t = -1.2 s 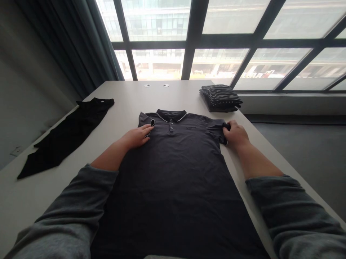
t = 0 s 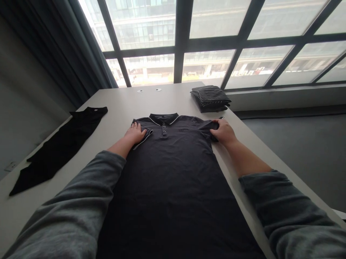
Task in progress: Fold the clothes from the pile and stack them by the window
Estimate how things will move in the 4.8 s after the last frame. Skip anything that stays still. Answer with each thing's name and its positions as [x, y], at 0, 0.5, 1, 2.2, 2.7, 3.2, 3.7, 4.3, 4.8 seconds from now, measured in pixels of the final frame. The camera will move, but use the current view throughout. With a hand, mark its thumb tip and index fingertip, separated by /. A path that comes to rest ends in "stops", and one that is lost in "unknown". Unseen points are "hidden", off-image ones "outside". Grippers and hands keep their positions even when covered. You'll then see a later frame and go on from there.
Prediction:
left hand: [146, 129]/[138, 124] [147, 124]/[136, 120] [149, 142]/[145, 132] unknown
right hand: [211, 130]/[212, 121] [212, 131]/[211, 121] [212, 129]/[209, 119] [186, 129]/[190, 122] [185, 127]/[191, 118] [182, 135]/[185, 125] [185, 145]/[184, 134] [221, 222]/[210, 196] [229, 226]/[220, 198]

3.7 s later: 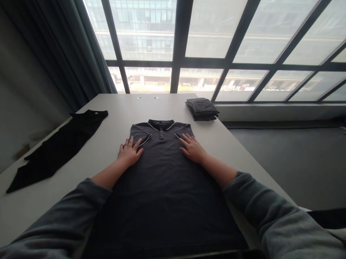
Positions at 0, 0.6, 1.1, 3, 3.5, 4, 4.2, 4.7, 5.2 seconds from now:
dark navy polo shirt with white trim: [162, 175] [163, 175] [163, 175] [163, 179] [164, 178] [165, 181] [169, 177] [174, 177] [175, 177]
left hand: [142, 149]/[140, 139] [104, 221]/[103, 199] [101, 224]/[102, 203] [91, 245]/[87, 253] [91, 246]/[95, 238] [98, 240]/[105, 234] [123, 238]/[131, 231] [168, 258]/[168, 243] [161, 217]/[162, 193]
right hand: [180, 148]/[179, 139] [210, 213]/[201, 192] [216, 218]/[210, 194] [125, 141]/[127, 138] [128, 142]/[130, 139] [133, 133]/[134, 132] [144, 132]/[143, 132] [160, 140]/[158, 140] [141, 148]/[142, 146]

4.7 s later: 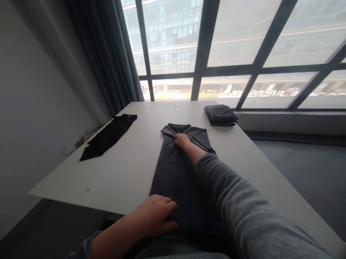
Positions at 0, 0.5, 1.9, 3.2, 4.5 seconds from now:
dark navy polo shirt with white trim: [187, 173] [188, 173] [189, 169] [186, 167] [188, 165]
left hand: [174, 224]/[176, 214] [172, 198]/[175, 181] [172, 200]/[175, 181] [170, 178]/[170, 165] [163, 200]/[172, 183]
right hand: [177, 140]/[175, 140] [161, 144]/[161, 143] [179, 125]/[178, 124] [163, 132]/[165, 127] [185, 126]/[184, 121]

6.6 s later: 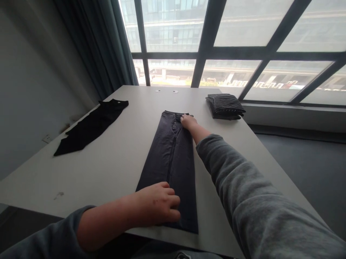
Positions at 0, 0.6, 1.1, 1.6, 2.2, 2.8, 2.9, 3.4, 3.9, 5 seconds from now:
left hand: [172, 212]/[170, 216] [176, 205]/[178, 203] [179, 167]/[180, 154] [179, 169]/[181, 154] [183, 122]/[182, 123] [186, 109]/[185, 113] [186, 109]/[185, 113] [184, 110]/[183, 114] stops
right hand: [181, 117]/[181, 117] [176, 121]/[181, 115] [186, 122]/[186, 118] [187, 119]/[187, 115] [191, 115]/[189, 114] [191, 110]/[191, 111] [191, 110]/[191, 111] [191, 109]/[191, 109] [194, 115]/[191, 114] [193, 115]/[191, 115]

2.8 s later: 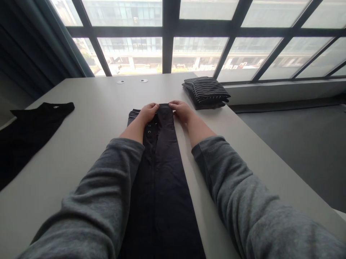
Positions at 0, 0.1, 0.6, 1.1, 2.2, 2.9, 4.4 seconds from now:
right hand: [166, 104]/[167, 106] [167, 104]/[168, 105] [167, 103]/[167, 102] [171, 109]/[168, 109] [171, 110]/[168, 110] [168, 109]/[168, 108] [175, 101]/[172, 101]

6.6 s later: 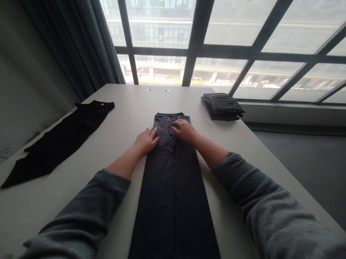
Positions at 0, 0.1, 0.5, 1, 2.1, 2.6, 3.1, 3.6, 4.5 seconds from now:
dark navy polo shirt with white trim: [173, 171] [174, 171] [180, 171] [181, 169] [175, 169] [174, 169] [175, 169] [173, 170] [173, 184]
left hand: [158, 137]/[157, 129] [159, 134]/[160, 129] [159, 130]/[156, 123] [159, 131]/[159, 125] [174, 143]/[169, 133] [181, 150]/[183, 147] [178, 147]/[177, 147] [173, 139]/[171, 138] [132, 257]/[148, 233]
right hand: [172, 127]/[170, 124] [168, 120]/[167, 118] [160, 116]/[156, 116] [158, 114]/[155, 116] [162, 119]/[159, 113] [178, 121]/[183, 121] [174, 119]/[177, 120] [179, 128]/[177, 124] outside/[186, 246]

